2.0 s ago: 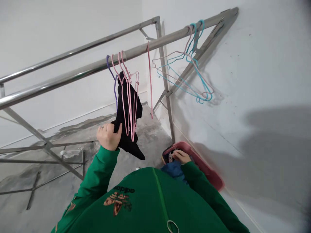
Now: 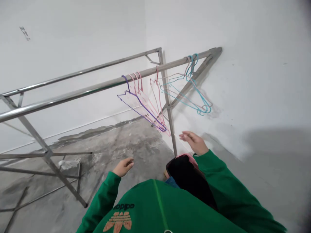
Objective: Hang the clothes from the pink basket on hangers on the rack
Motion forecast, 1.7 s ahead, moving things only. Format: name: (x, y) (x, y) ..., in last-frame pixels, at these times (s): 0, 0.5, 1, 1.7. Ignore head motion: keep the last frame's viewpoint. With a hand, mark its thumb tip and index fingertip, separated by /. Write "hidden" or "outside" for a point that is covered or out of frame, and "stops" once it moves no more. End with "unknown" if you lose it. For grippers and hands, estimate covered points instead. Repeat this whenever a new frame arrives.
purple hanger: (138, 106) (138, 106) (138, 106) (135, 113)
bunch of pink hangers: (148, 104) (148, 104) (148, 104) (136, 116)
bunch of blue and pale pink hangers: (190, 92) (190, 92) (179, 94) (139, 106)
left hand: (134, 162)/(134, 159) (117, 134)/(119, 130) (122, 126)/(122, 121) (141, 122)/(132, 110)
right hand: (184, 136)/(181, 134) (190, 83)/(207, 72) (180, 94)/(179, 95) (140, 112)/(138, 112)

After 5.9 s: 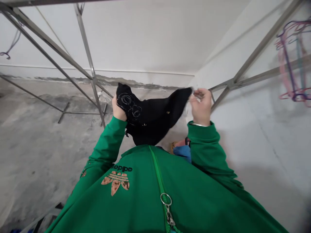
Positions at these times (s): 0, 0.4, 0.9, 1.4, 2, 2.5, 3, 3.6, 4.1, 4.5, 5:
black top with buttons and flowers: (151, 118) (142, 129) (157, 133) (156, 132) (162, 130) (167, 133) (179, 125) (178, 127) (171, 122) (168, 120) (171, 127)
purple hanger: (289, 65) (289, 65) (289, 65) (289, 65) outside hidden (306, 60) (204, 99) (210, 103) (209, 102) (212, 105)
left hand: (120, 90)/(125, 92) (146, 117)/(146, 114) (149, 126)/(149, 129) (153, 126)/(155, 125) (155, 124)/(155, 122) (161, 123)/(162, 122) (180, 111)/(181, 109) (149, 122)/(152, 114) (145, 112)/(145, 110) (139, 107)/(141, 103) (156, 116)/(153, 116)
right hand: (192, 95)/(197, 87) (148, 120)/(146, 108) (168, 122)/(163, 112) (272, 72)/(286, 64) outside outside unknown

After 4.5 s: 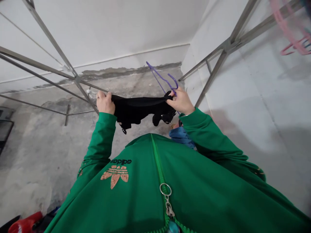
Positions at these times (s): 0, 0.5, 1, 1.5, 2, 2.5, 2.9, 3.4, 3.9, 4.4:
black top with buttons and flowers: (142, 109) (145, 116) (125, 120) (129, 118) (138, 120) (141, 117) (145, 112) (142, 118) (144, 117) (138, 119)
purple hanger: (166, 84) (171, 86) (165, 113) (150, 116) (154, 112) (153, 112) (161, 100) (169, 86) (160, 93) (162, 97)
left hand: (111, 101)/(112, 97) (125, 109)/(125, 109) (118, 105)/(118, 104) (123, 107)/(123, 102) (123, 108)/(123, 107) (139, 109)/(139, 103) (138, 99)/(137, 97) (141, 97)/(141, 97) (130, 103)/(131, 103) (132, 105)/(132, 105)
right hand: (168, 100)/(170, 97) (168, 101)/(174, 97) (169, 114)/(179, 120) (149, 114)/(156, 121) (154, 108)/(161, 114) (155, 109)/(158, 117) (163, 94)/(164, 97) (145, 114)/(147, 109) unknown

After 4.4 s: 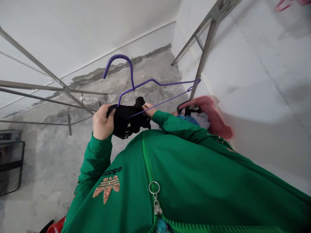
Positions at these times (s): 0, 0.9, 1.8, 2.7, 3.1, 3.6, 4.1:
black top with buttons and flowers: (129, 119) (123, 116) (119, 113) (135, 108) (128, 106) (131, 102) (135, 101)
purple hanger: (140, 95) (116, 105) (106, 97) (105, 97) (103, 93) (107, 92) (110, 90)
left hand: (113, 110)/(115, 108) (94, 119)/(93, 118) (85, 112)/(81, 105) (79, 114)/(86, 108) (70, 112)/(73, 106) (102, 122)/(101, 115) (96, 110)/(93, 105)
right hand: (142, 107)/(142, 107) (152, 94)/(147, 90) (149, 105)/(148, 102) (136, 85)/(136, 86) (135, 78)/(137, 80) (137, 78)/(137, 79) (140, 80)/(139, 78)

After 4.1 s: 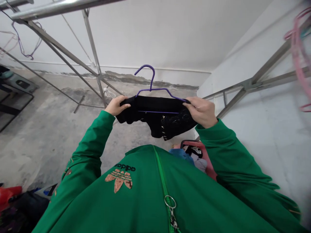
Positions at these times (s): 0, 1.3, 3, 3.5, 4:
black top with buttons and flowers: (156, 115) (127, 109) (98, 93) stops
purple hanger: (153, 97) (103, 77) hidden hidden hidden
blue garment: (181, 155) (181, 155) (181, 155) (187, 155) (195, 156)
left hand: (130, 105)/(130, 100) (94, 88)/(88, 78) (143, 137)/(145, 137) (158, 154)/(158, 155) (174, 149)/(171, 149)
right hand: (184, 104)/(181, 101) (116, 99)/(113, 97) unknown

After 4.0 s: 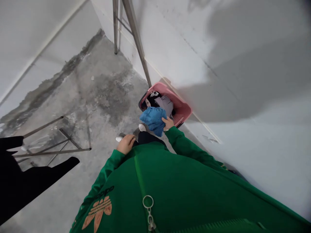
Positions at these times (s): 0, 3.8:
black garment with white lace: (153, 98) (90, 142)
left hand: (136, 138)/(136, 138) (50, 217)/(37, 201)

